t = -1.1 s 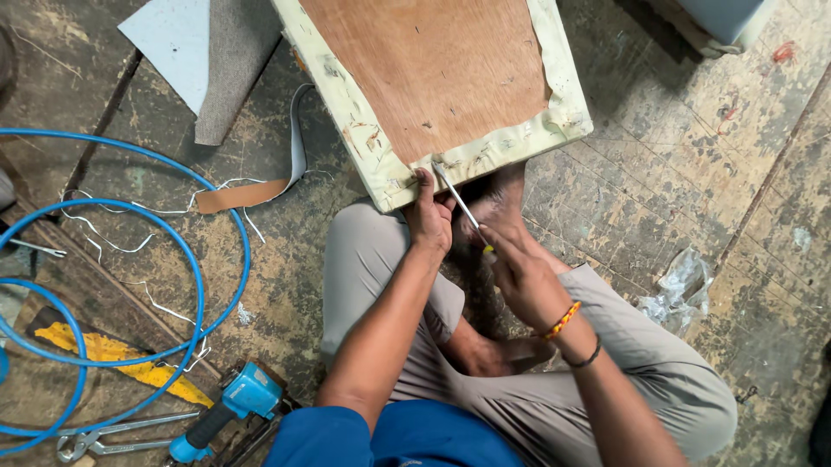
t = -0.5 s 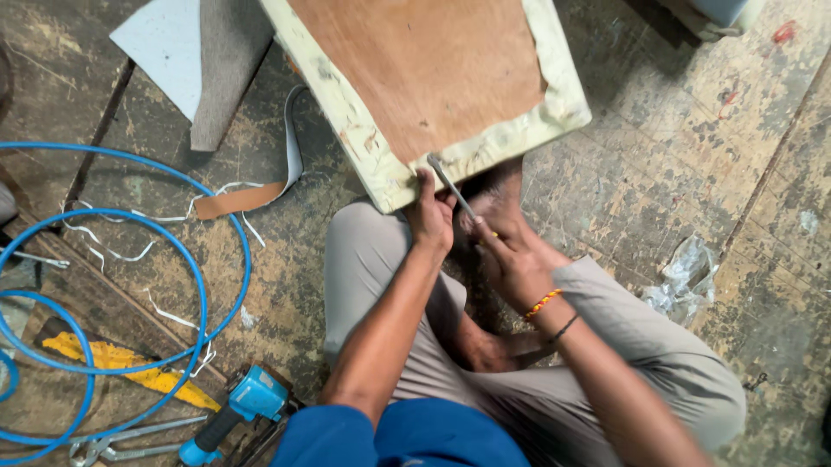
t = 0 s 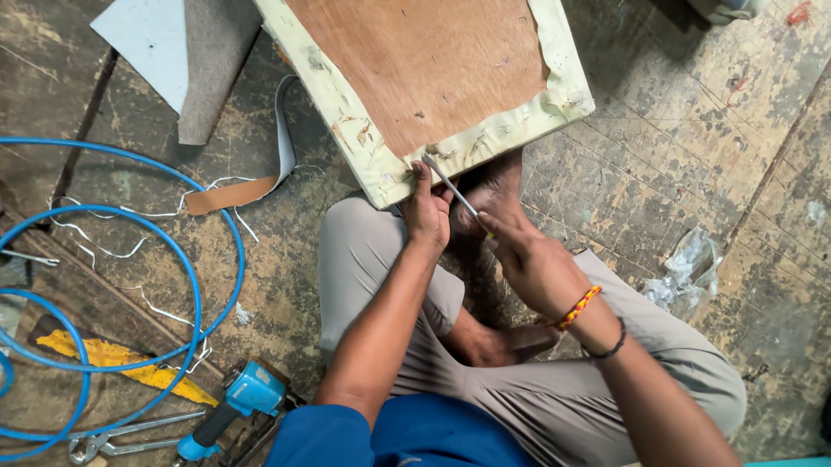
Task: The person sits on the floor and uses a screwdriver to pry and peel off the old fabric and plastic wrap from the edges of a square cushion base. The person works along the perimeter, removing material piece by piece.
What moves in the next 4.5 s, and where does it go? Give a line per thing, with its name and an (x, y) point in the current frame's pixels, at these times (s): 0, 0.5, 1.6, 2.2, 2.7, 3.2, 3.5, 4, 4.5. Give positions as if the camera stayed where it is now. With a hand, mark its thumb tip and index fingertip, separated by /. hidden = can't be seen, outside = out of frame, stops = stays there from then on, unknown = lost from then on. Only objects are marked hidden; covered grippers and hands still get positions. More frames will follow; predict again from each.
square plywood cushion base with cream fabric edge: (418, 54) (415, 57) (413, 48) (414, 43) (413, 43) (415, 46) (406, 48) (401, 43) (438, 44)
screwdriver with yellow and black handle: (478, 218) (469, 222) (481, 223) (486, 223) (475, 224) (476, 220) (474, 224) (481, 223) (551, 236)
left hand: (417, 159)/(415, 144) (418, 157)/(415, 146) (414, 161)/(420, 148) (414, 160)/(429, 145) (414, 155)/(426, 142) (416, 157)/(421, 141) (416, 154)/(423, 138) (412, 159)/(427, 146) (498, 165)/(504, 154)
right hand: (496, 247)/(480, 215) (483, 254)/(473, 219) (490, 249)/(486, 219) (501, 246)/(491, 214) (482, 257)/(478, 225) (481, 255)/(478, 222) (483, 254)/(479, 223) (491, 256)/(482, 223) (547, 276)/(558, 238)

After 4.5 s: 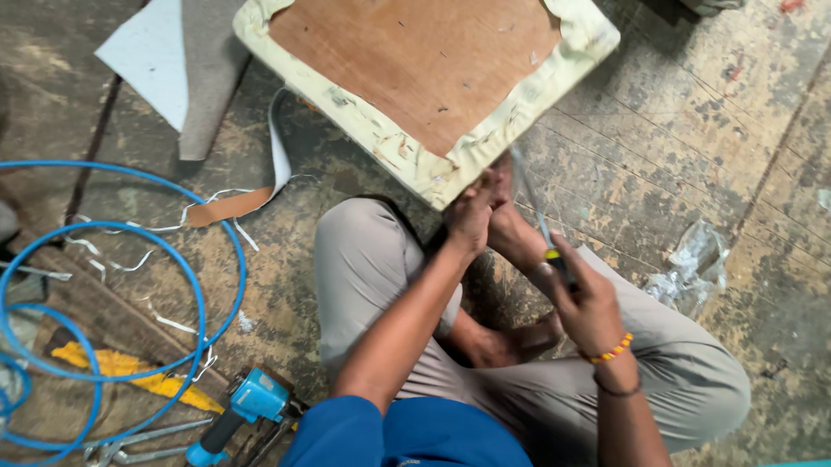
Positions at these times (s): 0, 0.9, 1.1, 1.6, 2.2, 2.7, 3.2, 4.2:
square plywood cushion base with cream fabric edge: (426, 52) (432, 61) (438, 72) (436, 81) (435, 76) (434, 81) (433, 83) (424, 81)
screwdriver with yellow and black handle: (545, 233) (520, 278) (528, 274) (541, 278) (523, 274) (509, 253) (536, 280) (523, 274)
left hand: (490, 166)/(497, 155) (448, 169)/(443, 159) (469, 183)/(465, 174) (483, 194)/(475, 181) stops
right hand: (543, 274)/(551, 235) (520, 325)/(527, 290) (531, 318)/(537, 284) (546, 318)/(547, 286) (511, 304)/(527, 267) (495, 274)/(516, 247) (536, 321)/(543, 282) (515, 305)/(529, 268)

